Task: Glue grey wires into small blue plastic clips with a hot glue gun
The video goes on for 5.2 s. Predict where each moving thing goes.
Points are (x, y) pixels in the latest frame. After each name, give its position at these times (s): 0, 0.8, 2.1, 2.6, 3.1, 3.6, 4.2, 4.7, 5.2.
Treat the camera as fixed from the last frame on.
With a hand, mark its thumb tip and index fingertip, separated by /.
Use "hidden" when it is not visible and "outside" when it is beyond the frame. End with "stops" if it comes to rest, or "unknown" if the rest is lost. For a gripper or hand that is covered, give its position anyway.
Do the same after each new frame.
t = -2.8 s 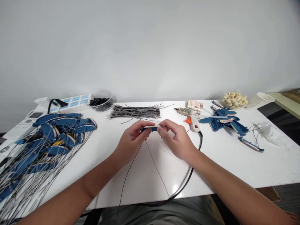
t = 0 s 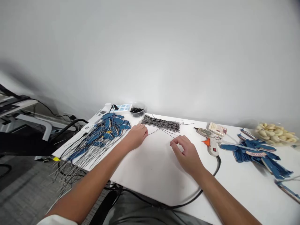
thin grey wire: (153, 132) (172, 135) (189, 139) (190, 141) (191, 140) (192, 140) (193, 138) (193, 139) (191, 136)
left hand: (147, 134)/(146, 135) (167, 135)/(168, 135) (168, 142)/(170, 142) (167, 143)/(170, 144) (167, 142)/(169, 142) (168, 140)/(169, 140) (168, 142)/(173, 140) (166, 135)/(168, 131) (166, 131)/(165, 133)
right hand: (172, 142)/(173, 149) (176, 137)/(176, 143) (173, 144)/(173, 148) (173, 145)/(173, 149) (173, 144)/(172, 147) (175, 143)/(173, 146) (174, 143)/(173, 146) (174, 143)/(171, 144) (174, 142)/(170, 139)

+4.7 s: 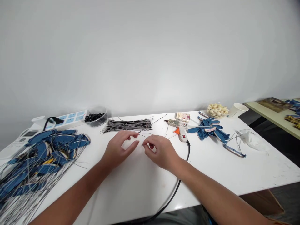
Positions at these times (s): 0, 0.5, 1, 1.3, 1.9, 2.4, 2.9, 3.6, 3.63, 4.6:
thin grey wire: (165, 136) (163, 134) (161, 139) (159, 141) (158, 143) (159, 143) (158, 143) (157, 145) (157, 145) (160, 137)
left hand: (137, 141)/(138, 136) (137, 136)/(137, 138) (146, 142)/(145, 140) (143, 143)/(144, 141) (144, 144)/(145, 143) (144, 144)/(146, 141) (143, 145)/(147, 142) (145, 147)/(148, 143) (145, 147)/(148, 143) (138, 145)/(143, 140)
right hand: (147, 147)/(145, 149) (147, 146)/(142, 144) (154, 137)/(154, 140) (152, 139)/(152, 143) (152, 141)/(152, 146) (152, 140)/(152, 145) (150, 144)/(149, 146) (152, 144)/(151, 146) (151, 144)/(151, 146) (150, 145)/(147, 148)

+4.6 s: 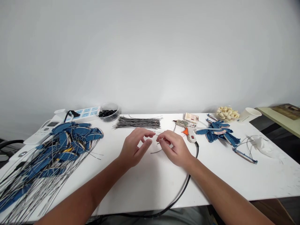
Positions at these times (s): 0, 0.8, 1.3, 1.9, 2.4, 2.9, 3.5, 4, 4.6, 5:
small blue plastic clip: hidden hidden hidden (215, 128) (238, 131) (205, 136) (159, 142) (158, 139) (145, 125) (148, 127)
white hot glue gun: (188, 128) (188, 128) (188, 128) (188, 128) (188, 128) (188, 128) (188, 128) (188, 128) (188, 125) (189, 118)
thin grey wire: (172, 134) (170, 135) (171, 137) (165, 139) (168, 138) (168, 139) stops
thin grey wire strands: (159, 151) (158, 150) (161, 147) (166, 144) (169, 143) (169, 144) (161, 145) stops
left hand: (151, 140)/(155, 135) (150, 138)/(152, 137) (153, 148)/(152, 150) (147, 145)/(142, 146) (153, 146)/(147, 147) (154, 148)/(149, 148) (154, 145)/(152, 147) (152, 141)/(150, 145) (148, 129)/(147, 131) (150, 132)/(151, 131)
right hand: (161, 141)/(158, 144) (164, 152)/(156, 150) (163, 151)/(164, 148) (206, 129)/(209, 127) (227, 130)/(232, 130) unknown

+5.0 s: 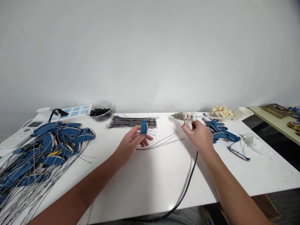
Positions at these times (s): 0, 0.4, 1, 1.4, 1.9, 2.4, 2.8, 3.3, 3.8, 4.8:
small blue plastic clip: (144, 128) (137, 128) (141, 133) (141, 134) (143, 130) (145, 132) stops
white hot glue gun: (186, 117) (174, 127) (174, 129) (170, 134) (170, 137) (169, 140) stops
left hand: (146, 133)/(147, 131) (140, 131)/(141, 135) (143, 131)/(141, 131) (141, 128)/(147, 133) (140, 126)/(149, 127) (143, 130)/(152, 129) (144, 131)/(152, 130) stops
right hand: (184, 125)/(190, 129) (170, 136)/(172, 145) (169, 138)/(167, 140) (166, 144)/(163, 142) (163, 148)/(163, 146) (163, 149)/(159, 142) (163, 149)/(158, 140) (163, 149)/(158, 142) stops

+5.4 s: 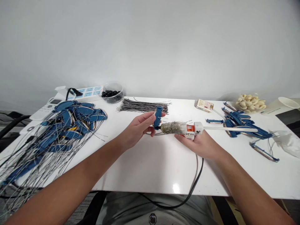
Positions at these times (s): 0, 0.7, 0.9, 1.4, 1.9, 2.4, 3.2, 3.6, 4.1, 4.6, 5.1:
small blue plastic clip: (158, 117) (157, 117) (157, 117) (157, 116) (156, 115) (155, 114) (148, 109) (147, 108) (148, 108) (153, 111) (157, 115)
white hot glue gun: (183, 129) (183, 128) (183, 128) (184, 127) (184, 126) (187, 123) (194, 114) (190, 114) stops
thin grey wire: (165, 131) (165, 131) (165, 131) (165, 131) (165, 131) (165, 131) (165, 131) (174, 129) (174, 130) (167, 127) (168, 124)
left hand: (155, 115)/(164, 115) (155, 115)/(164, 114) (155, 115)/(164, 114) (154, 114)/(163, 113) (156, 116)/(162, 112) (155, 115)/(160, 111) (147, 107)/(154, 106) (146, 106)/(153, 106) (146, 106)/(153, 105) (152, 113)/(160, 108) (156, 121)/(164, 111)
right hand: (176, 135)/(171, 129) (176, 135)/(171, 129) (176, 135)/(171, 128) (177, 135)/(171, 127) (177, 134)/(172, 126) (179, 130)/(176, 126) (194, 116)/(200, 116) (150, 136)/(151, 133) (153, 134)/(153, 135) (170, 126)/(169, 128) (172, 127)/(171, 128)

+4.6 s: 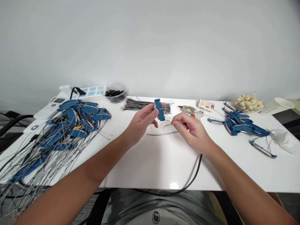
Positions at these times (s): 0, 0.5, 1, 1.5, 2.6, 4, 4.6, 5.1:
small blue plastic clip: (159, 109) (164, 113) (165, 115) (166, 116) (167, 118) stops
left hand: (159, 111)/(165, 107) (163, 119)/(171, 109) (164, 122)/(170, 109) (165, 124)/(172, 110) (168, 127)/(174, 114) (166, 118)/(171, 118) stops
right hand: (175, 123)/(174, 126) (178, 124)/(177, 126) (179, 124)/(178, 129) (177, 125)/(176, 128) (175, 128)/(176, 132) (175, 129)/(174, 131) (176, 132)/(172, 134) (175, 132)/(170, 132)

